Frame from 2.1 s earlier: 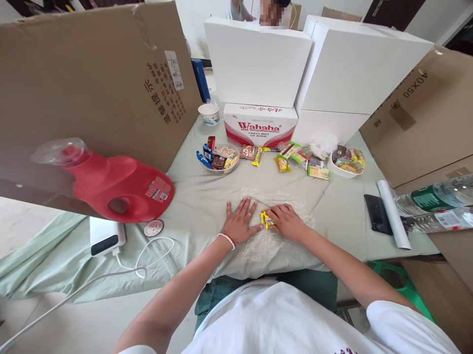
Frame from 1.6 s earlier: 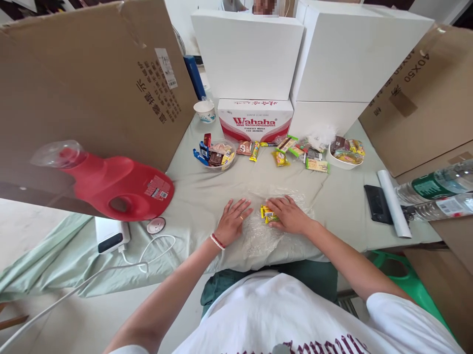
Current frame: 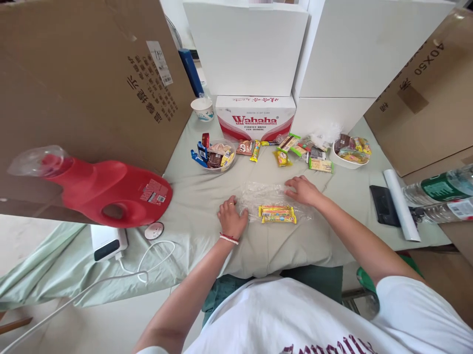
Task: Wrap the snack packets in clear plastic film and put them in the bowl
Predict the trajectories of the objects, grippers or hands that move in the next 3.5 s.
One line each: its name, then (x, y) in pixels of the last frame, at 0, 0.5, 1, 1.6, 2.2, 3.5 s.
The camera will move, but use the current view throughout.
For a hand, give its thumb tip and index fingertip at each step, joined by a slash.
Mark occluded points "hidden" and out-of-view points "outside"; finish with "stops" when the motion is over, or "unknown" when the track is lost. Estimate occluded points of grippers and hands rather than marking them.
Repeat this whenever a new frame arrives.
yellow snack packets: (277, 213) (267, 213) (271, 210) (276, 210) (267, 210) hidden
clear plastic film sheet: (272, 203) (263, 207) (272, 210) (285, 211) (267, 209) hidden
left hand: (245, 208)/(236, 196) (251, 205)/(246, 205) (262, 210)/(268, 209) (275, 226)/(282, 212) (262, 222)/(262, 206) (251, 225)/(249, 218)
right hand: (285, 193)/(285, 187) (275, 211)/(269, 209) (273, 219)/(272, 220) (299, 211)/(297, 209) (273, 218)/(268, 207) unknown

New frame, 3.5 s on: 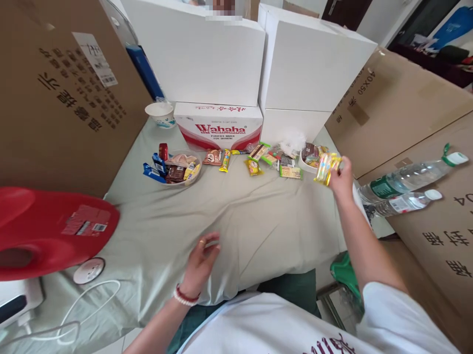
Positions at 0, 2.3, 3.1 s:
clear plastic bowl: (178, 172) (273, 227) (297, 199)
left hand: (222, 243)/(220, 235) (242, 236)/(245, 232) (177, 283)/(180, 276)

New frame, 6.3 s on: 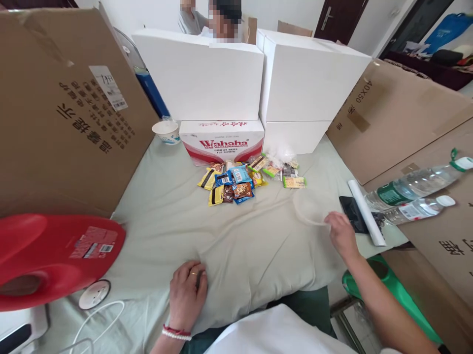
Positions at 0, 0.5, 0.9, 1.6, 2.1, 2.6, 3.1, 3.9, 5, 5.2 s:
clear plastic bowl: (313, 206) (314, 155) (312, 159) (308, 166) stops
clear plastic film sheet: hidden hidden (281, 175) (248, 242) (254, 234) (263, 237) (260, 232) (266, 237) (255, 222) (252, 226)
left hand: (203, 272)/(206, 269) (195, 277)/(197, 268) (207, 274)/(211, 271) (226, 235)/(233, 238) (262, 245)/(254, 232) (245, 236)/(241, 236) (246, 248)/(236, 229) (254, 232)/(245, 232) (238, 240)/(241, 223) (233, 243)/(233, 227)
right hand: (332, 225)/(317, 219) (305, 161)/(300, 151) (284, 180)/(282, 179) (287, 247)/(284, 244) (259, 243)/(258, 243) (283, 226)/(279, 230) (276, 220)/(274, 225) (284, 225)/(282, 230) (263, 212)/(263, 197) (261, 245)/(253, 239)

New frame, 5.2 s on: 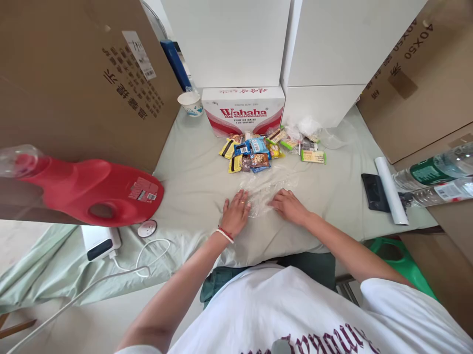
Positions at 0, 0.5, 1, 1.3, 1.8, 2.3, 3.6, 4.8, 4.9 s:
clear plastic film sheet: (266, 193) (274, 202) (282, 204) (278, 207) stops
brown snack packet: (259, 160) (259, 160) (259, 160) (259, 160) (283, 187) (280, 202) (275, 202) hidden hidden
dark blue snack packet: (260, 168) (260, 168) (260, 168) (260, 168) (260, 168) (260, 168) (261, 168) (273, 205) (276, 204)
left hand: (249, 205)/(249, 193) (246, 206)/(254, 198) (261, 217)/(258, 199) (262, 219)/(259, 199) (263, 220)/(258, 200) (257, 215)/(255, 199) (259, 216)/(256, 199) (256, 212)/(254, 197) (253, 210)/(254, 197)
right hand: (274, 210)/(267, 204) (297, 219)/(288, 223) (325, 218)/(312, 217) (275, 171)/(270, 162) (283, 176)/(276, 176) (283, 206)/(275, 196) (267, 170)/(261, 163) (278, 211)/(268, 196) (280, 211)/(272, 195)

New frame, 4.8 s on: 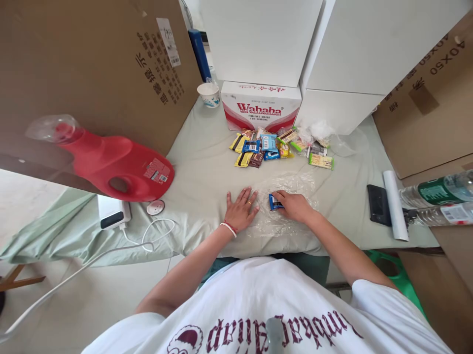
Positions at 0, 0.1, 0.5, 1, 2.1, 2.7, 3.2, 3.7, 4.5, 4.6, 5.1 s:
clear plastic film sheet: (282, 206) (282, 206) (277, 207) (277, 208) (272, 194) (280, 191) (274, 194) (276, 197) (287, 197) (284, 194) (272, 193)
left hand: (258, 206)/(258, 191) (255, 203)/(257, 191) (246, 204)/(256, 196) (255, 227)/(261, 213) (242, 188)/(241, 185) (275, 204)/(281, 197) (270, 202)/(275, 202) (260, 196)/(256, 198) (277, 200)/(281, 196) (278, 200)/(282, 197) (246, 212)/(253, 211)
right hand: (280, 208)/(272, 192) (281, 208)/(275, 192) (297, 231)/(291, 227) (296, 205)/(291, 206) (284, 190)/(283, 191) (281, 179)/(281, 168) (279, 206)/(270, 196) (274, 202)/(273, 203) (296, 195)/(295, 196) (289, 190)/(289, 191) (262, 202)/(264, 190)

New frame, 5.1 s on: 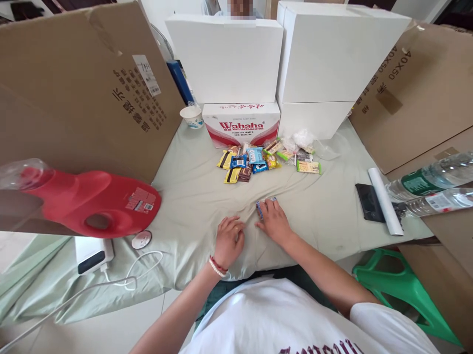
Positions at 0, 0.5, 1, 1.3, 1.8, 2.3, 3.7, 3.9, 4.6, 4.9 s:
clear plastic film sheet: (265, 206) (344, 158) (323, 148) stops
brown snack packet: hidden (344, 159) (323, 148) stops
dark blue snack packet: (262, 208) (343, 154) hidden hidden hidden hidden hidden hidden hidden hidden
clear plastic film sheet: hidden hidden hidden (296, 143) (273, 201) (268, 219) (273, 216) (281, 214) (286, 198) (280, 198)
left hand: (239, 230)/(247, 228) (222, 246)/(231, 239) (222, 244)/(230, 238) (222, 244)/(231, 238) (239, 224)/(249, 224) (258, 216)/(257, 218) (249, 204)/(246, 216) (241, 201)/(236, 210) (273, 209)/(277, 211) (260, 215)/(264, 206)
right hand: (256, 217)/(256, 204) (359, 157)/(352, 150) (336, 129)/(332, 139) (299, 146)/(299, 140) (278, 204)/(279, 202) (290, 220)/(291, 221) (294, 203)/(294, 207) (306, 199)/(304, 199) (275, 220)/(267, 218) (283, 225)/(270, 212)

